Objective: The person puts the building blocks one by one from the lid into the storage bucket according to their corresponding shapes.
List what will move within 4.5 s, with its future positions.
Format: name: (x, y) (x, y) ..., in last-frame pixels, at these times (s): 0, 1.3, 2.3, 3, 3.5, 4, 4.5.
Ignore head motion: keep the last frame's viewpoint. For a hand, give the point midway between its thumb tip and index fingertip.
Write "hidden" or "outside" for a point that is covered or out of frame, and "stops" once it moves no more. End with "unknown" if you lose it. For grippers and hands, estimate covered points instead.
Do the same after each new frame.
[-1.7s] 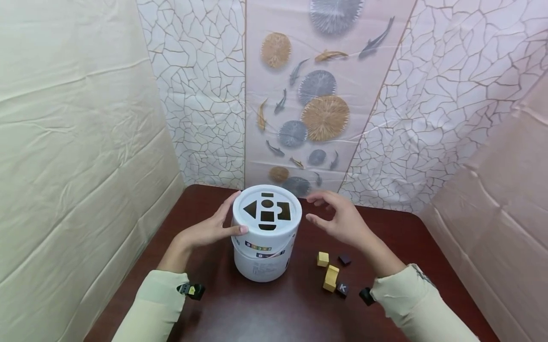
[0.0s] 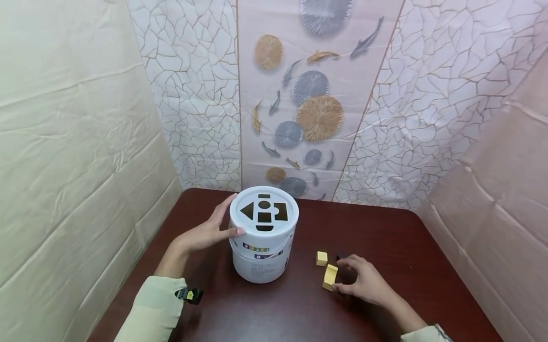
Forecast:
yellow arch block: (330, 277) (337, 257) (335, 233) (321, 216) (305, 204) (289, 203) (282, 204)
right hand: (339, 274) (346, 257) (343, 233) (327, 216) (307, 203) (292, 203) (286, 202)

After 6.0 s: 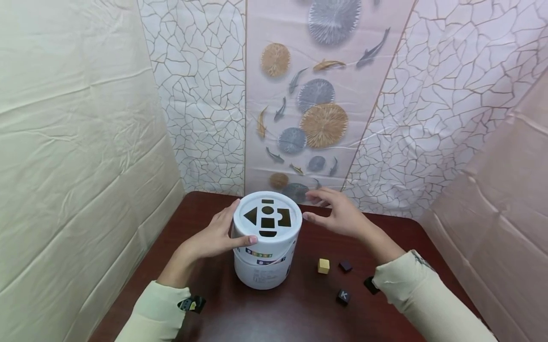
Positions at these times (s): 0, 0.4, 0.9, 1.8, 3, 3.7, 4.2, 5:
dark purple block: (345, 266) (345, 266) (345, 266) (346, 266) (350, 251) (343, 229) (332, 218) (310, 204)
right hand: (310, 205) (327, 210) (350, 233) (350, 260) (353, 252) (346, 232) (334, 218) (316, 205)

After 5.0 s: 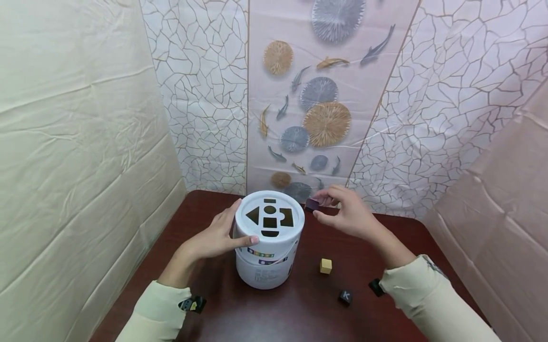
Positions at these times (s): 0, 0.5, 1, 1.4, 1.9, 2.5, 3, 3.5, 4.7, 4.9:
dark purple block: (313, 204) (299, 201) (283, 207) (273, 215) (271, 216) hidden hidden hidden hidden hidden
right hand: (318, 205) (307, 201) (289, 208) (280, 215) (279, 218) (291, 214) (308, 220) (328, 230) (351, 265) (353, 274)

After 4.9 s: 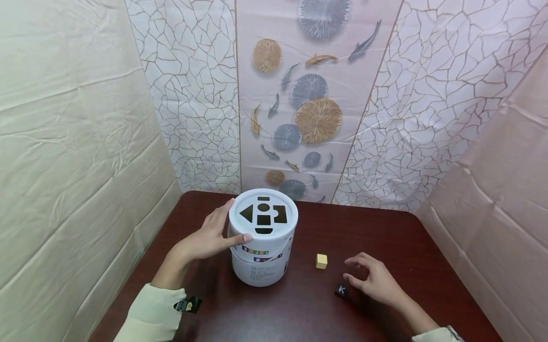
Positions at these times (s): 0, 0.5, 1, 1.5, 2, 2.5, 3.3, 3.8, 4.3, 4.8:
dark block with letter K: (342, 291) (341, 292) (342, 288) (344, 274) (343, 260) (338, 244) (315, 221) (302, 215) (281, 211) (269, 211)
right hand: (347, 268) (345, 285) (346, 287) (349, 275) (349, 261) (345, 244) (322, 222) (308, 216) (287, 211) (276, 210)

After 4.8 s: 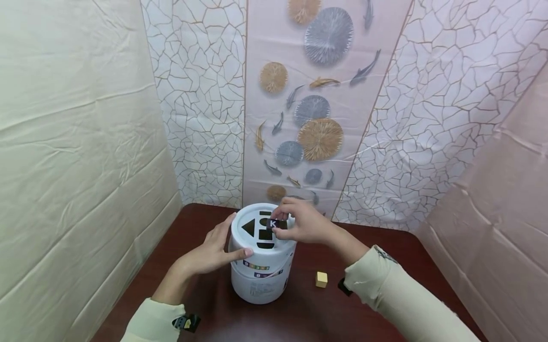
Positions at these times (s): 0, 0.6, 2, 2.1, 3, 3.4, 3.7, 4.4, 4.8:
yellow cube block: (321, 279) (321, 279) (321, 279) (321, 279) (321, 279) (322, 278) (322, 279) (332, 253) (332, 249)
right hand: (278, 225) (273, 224) (331, 235) (333, 238) (334, 271) (330, 278) (330, 277) (341, 254) (340, 249)

